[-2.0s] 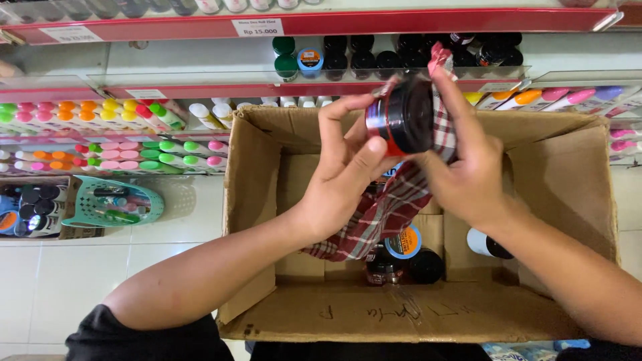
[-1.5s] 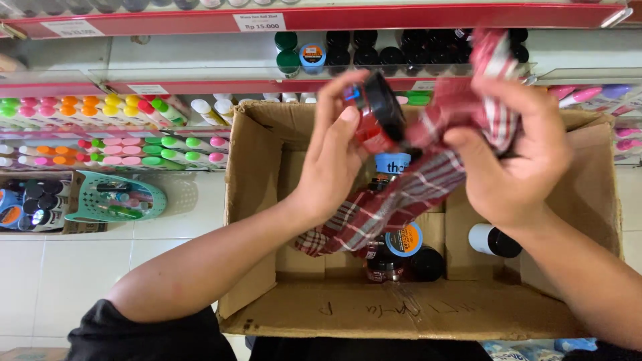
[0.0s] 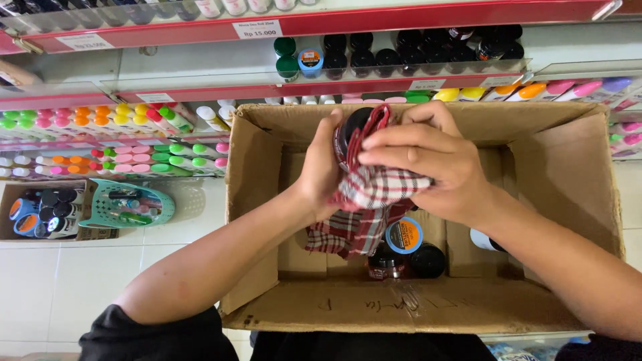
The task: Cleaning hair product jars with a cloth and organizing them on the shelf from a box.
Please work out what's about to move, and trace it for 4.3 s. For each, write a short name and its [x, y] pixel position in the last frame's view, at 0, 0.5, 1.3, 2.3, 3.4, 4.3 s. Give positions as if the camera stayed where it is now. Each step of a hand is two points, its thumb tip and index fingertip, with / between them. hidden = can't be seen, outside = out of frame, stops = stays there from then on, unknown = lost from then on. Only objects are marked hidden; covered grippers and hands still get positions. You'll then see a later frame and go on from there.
red jar with black lid: [353, 138] [350, 147] [375, 80] outside outside outside
red plaid cloth: [366, 196] [366, 189] [359, 213] stops
left hand: [337, 115]/[386, 126] [330, 124]/[353, 172] [332, 81]/[345, 58] [567, 39]/outside outside outside
right hand: [376, 177]/[366, 154] [387, 184]/[374, 152] [419, 141]/[410, 86] [611, 28]/outside outside outside

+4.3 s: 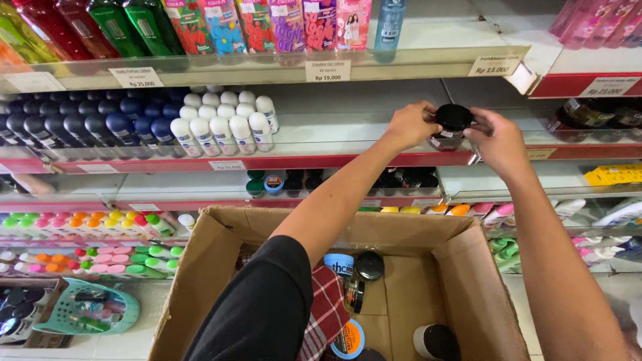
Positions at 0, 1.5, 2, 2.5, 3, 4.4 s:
red plaid cloth: [325, 311] [325, 311] [325, 311] [325, 311] [325, 311] [323, 324]
white jar with black lid: [435, 342] [435, 342] [435, 342] [376, 286] [384, 278] [288, 225]
left hand: [439, 129]/[434, 111] [436, 132]/[428, 110] [393, 201]/[394, 185] [362, 304]/[364, 282] [365, 306]/[363, 263] [261, 237]/[260, 203]
right hand: [465, 132]/[471, 110] [469, 133]/[473, 117] [402, 189]/[395, 175] [360, 299]/[370, 273] [355, 293]/[364, 259] [296, 268]/[295, 256]

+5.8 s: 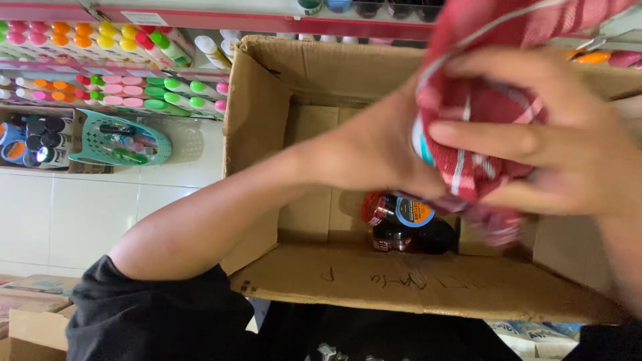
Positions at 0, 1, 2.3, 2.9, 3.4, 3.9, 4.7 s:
red plaid cloth: hidden [492, 82] [487, 166] [546, 65] [534, 137] [552, 22] [459, 69]
white jar with black lid: [426, 138] [460, 159] [474, 123] [485, 121] [497, 73] [504, 64] hidden
left hand: [450, 188]/[473, 70] [453, 206]/[460, 128] [473, 173]/[459, 84] [478, 179]/[470, 84] [472, 133]/[464, 41] [440, 58]/outside [392, 24]/[434, 47]

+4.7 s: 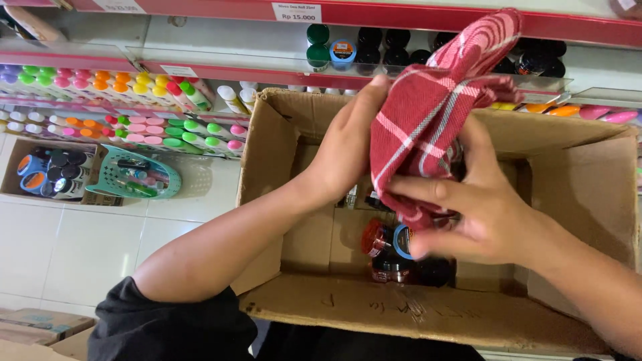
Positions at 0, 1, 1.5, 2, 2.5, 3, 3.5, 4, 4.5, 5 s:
red plaid cloth: [426, 115] [429, 150] [459, 253] [425, 163] [416, 180] [438, 96] [465, 106] [435, 112] [463, 115] [427, 214]
white jar with black lid: hidden hidden [449, 172] [417, 151] [413, 130] [394, 137] [412, 143] [415, 143] [436, 135] [431, 170]
left hand: [376, 80]/[410, 97] [404, 104]/[415, 100] [423, 166]/[419, 121] [402, 116]/[408, 119] [393, 106]/[404, 98] [378, 85]/[402, 101] [391, 100]/[412, 94] [419, 130]/[444, 124] [413, 108]/[448, 116] [443, 168]/[442, 146]
right hand: [405, 237]/[402, 181] [396, 197]/[413, 139] [485, 158]/[464, 110] [415, 191]/[442, 123] [425, 174]/[446, 94] [437, 174]/[427, 135] [429, 180]/[443, 121] [423, 197]/[444, 120] [431, 186]/[459, 104] [479, 198]/[473, 113]

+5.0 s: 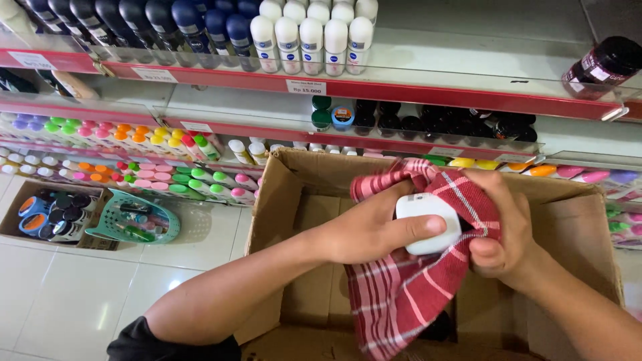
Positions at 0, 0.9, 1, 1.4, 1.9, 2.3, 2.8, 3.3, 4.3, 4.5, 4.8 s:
red plaid cloth: [426, 261] [425, 166] [436, 171] [443, 168] [439, 174] [445, 173] [433, 175] [429, 188] [445, 178] [447, 172] [450, 156]
white jar with black lid: [428, 222] [398, 186] [404, 170] [409, 188] [380, 174] [396, 175] [418, 217] [392, 167] [392, 172] [394, 184] [398, 163]
left hand: [438, 221]/[437, 201] [397, 160]/[419, 156] [390, 154]/[417, 156] [401, 164]/[408, 152] [369, 145]/[411, 155] [411, 184]/[405, 154] [412, 188]/[429, 195] [375, 157]/[383, 132] [402, 167]/[388, 137] [381, 153]/[390, 151] [384, 161]/[384, 132]
right hand: [471, 248]/[461, 175] [420, 221]/[428, 177] [450, 204]/[451, 169] [410, 227]/[417, 179] [413, 220]/[423, 199] [425, 206]/[449, 199] [444, 207]/[434, 176] [422, 195]/[424, 155] [407, 214]/[426, 143] [404, 205]/[408, 162] [438, 182]/[449, 175]

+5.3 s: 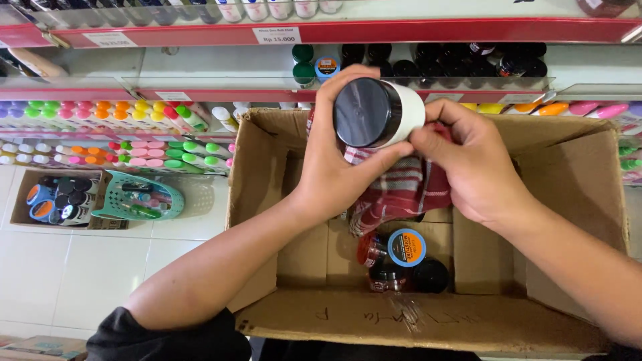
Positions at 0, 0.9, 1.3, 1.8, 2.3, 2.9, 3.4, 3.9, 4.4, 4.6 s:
red plaid cloth: [401, 180] [420, 128] [403, 206] [370, 266] stops
white jar with black lid: [379, 113] [369, 111] [378, 131] [362, 93] [430, 117] outside outside outside [388, 6] [387, 7]
left hand: [405, 147]/[361, 80] [346, 119]/[347, 67] [403, 183]/[358, 96] [328, 96]/[337, 46] [410, 114]/[422, 72] outside outside outside [373, 6]/outside [378, 7]/outside
right hand: [417, 138]/[415, 127] [405, 150]/[420, 126] [403, 154]/[390, 123] [367, 273]/[347, 252] [480, 122]/[456, 73] outside outside outside [401, 5]/outside [405, 8]/outside

